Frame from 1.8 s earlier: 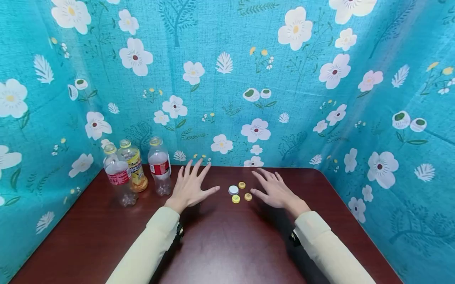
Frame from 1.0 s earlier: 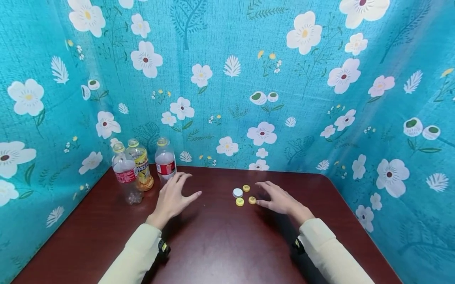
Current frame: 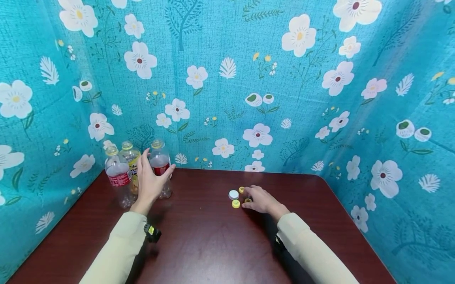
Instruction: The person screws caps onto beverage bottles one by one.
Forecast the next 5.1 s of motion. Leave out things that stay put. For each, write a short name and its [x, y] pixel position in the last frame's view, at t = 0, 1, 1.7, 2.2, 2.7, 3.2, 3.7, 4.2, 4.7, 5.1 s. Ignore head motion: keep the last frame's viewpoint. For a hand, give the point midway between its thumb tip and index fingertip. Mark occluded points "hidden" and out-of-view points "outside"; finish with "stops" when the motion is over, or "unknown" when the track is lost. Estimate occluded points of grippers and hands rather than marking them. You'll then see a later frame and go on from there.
clear cola bottle with red label: [161, 169] [164, 168] [166, 169] [174, 176] [177, 177] [179, 178] [183, 178] [192, 180] [197, 181] [201, 183]
golden yellow bottle cap: [247, 201] [249, 202] [250, 193] [253, 187] [252, 187] [251, 186] [254, 184] stops
left hand: [164, 156] [167, 152] [170, 151] [184, 158] [189, 160] [189, 167] [195, 167] [205, 171] [210, 174] [214, 177]
right hand: [247, 202] [250, 204] [250, 195] [253, 190] [252, 190] [251, 188] [254, 186] stops

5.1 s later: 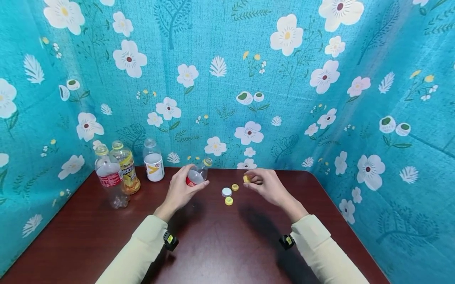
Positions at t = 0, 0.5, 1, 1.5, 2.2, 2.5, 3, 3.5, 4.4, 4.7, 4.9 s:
clear cola bottle with red label: [193, 181] [199, 182] [206, 185] stops
golden yellow bottle cap: [246, 179] [240, 171] [230, 166] [225, 168] [224, 168] [225, 169] [225, 170] [226, 171] [225, 174] [223, 172] [222, 171]
left hand: [206, 174] [213, 178] [219, 182] [220, 183] [220, 182] stops
right hand: [248, 181] [242, 174] [232, 169] [228, 170] [227, 170] [228, 171] [228, 172] [229, 174] [229, 177] [231, 172] [232, 170]

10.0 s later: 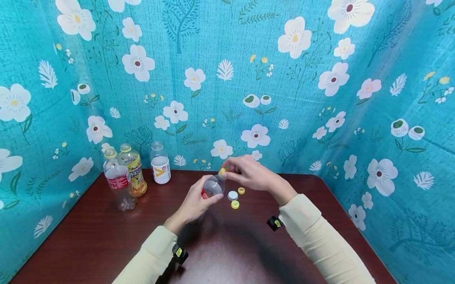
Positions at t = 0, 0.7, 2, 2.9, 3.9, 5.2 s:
golden yellow bottle cap: [223, 171] [223, 173] [224, 171] [221, 169] [220, 169] [212, 164]
left hand: [224, 187] [221, 189] [223, 187] [221, 185] [221, 186] [214, 179]

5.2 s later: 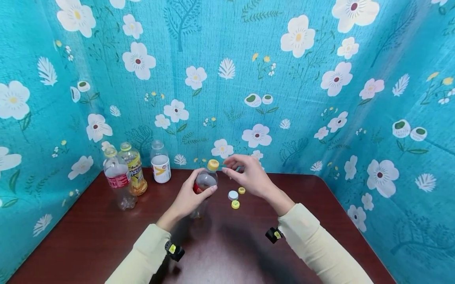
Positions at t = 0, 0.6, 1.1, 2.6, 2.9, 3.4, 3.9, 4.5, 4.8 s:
clear cola bottle with red label: [204, 186] [197, 168] [196, 159] [198, 153] stops
golden yellow bottle cap: [213, 164] [199, 145] [197, 136] [198, 130] stops
left hand: [215, 178] [204, 157] [202, 148] [202, 142] [200, 142] [185, 137] [168, 138] [159, 148] [148, 152]
right hand: [226, 169] [241, 175] [243, 183] [237, 200] [237, 205] stops

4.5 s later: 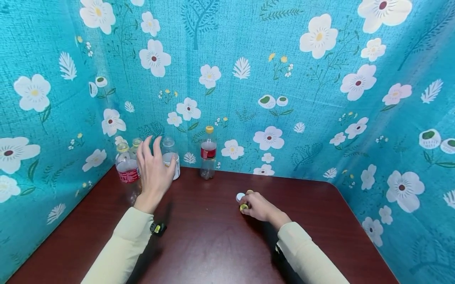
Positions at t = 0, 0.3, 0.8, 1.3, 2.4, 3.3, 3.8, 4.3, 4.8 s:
clear cola bottle with pinkish-red label: [128, 175] [128, 175] [128, 175] [128, 175] [129, 174] [142, 175] [167, 181] [175, 186] [175, 187]
left hand: [170, 146] [159, 150] [129, 154] [120, 156] [131, 159] [149, 160] [176, 168] [185, 173] [183, 173]
right hand: [244, 209] [244, 209] [247, 203] [251, 198] [248, 196] [250, 198] stops

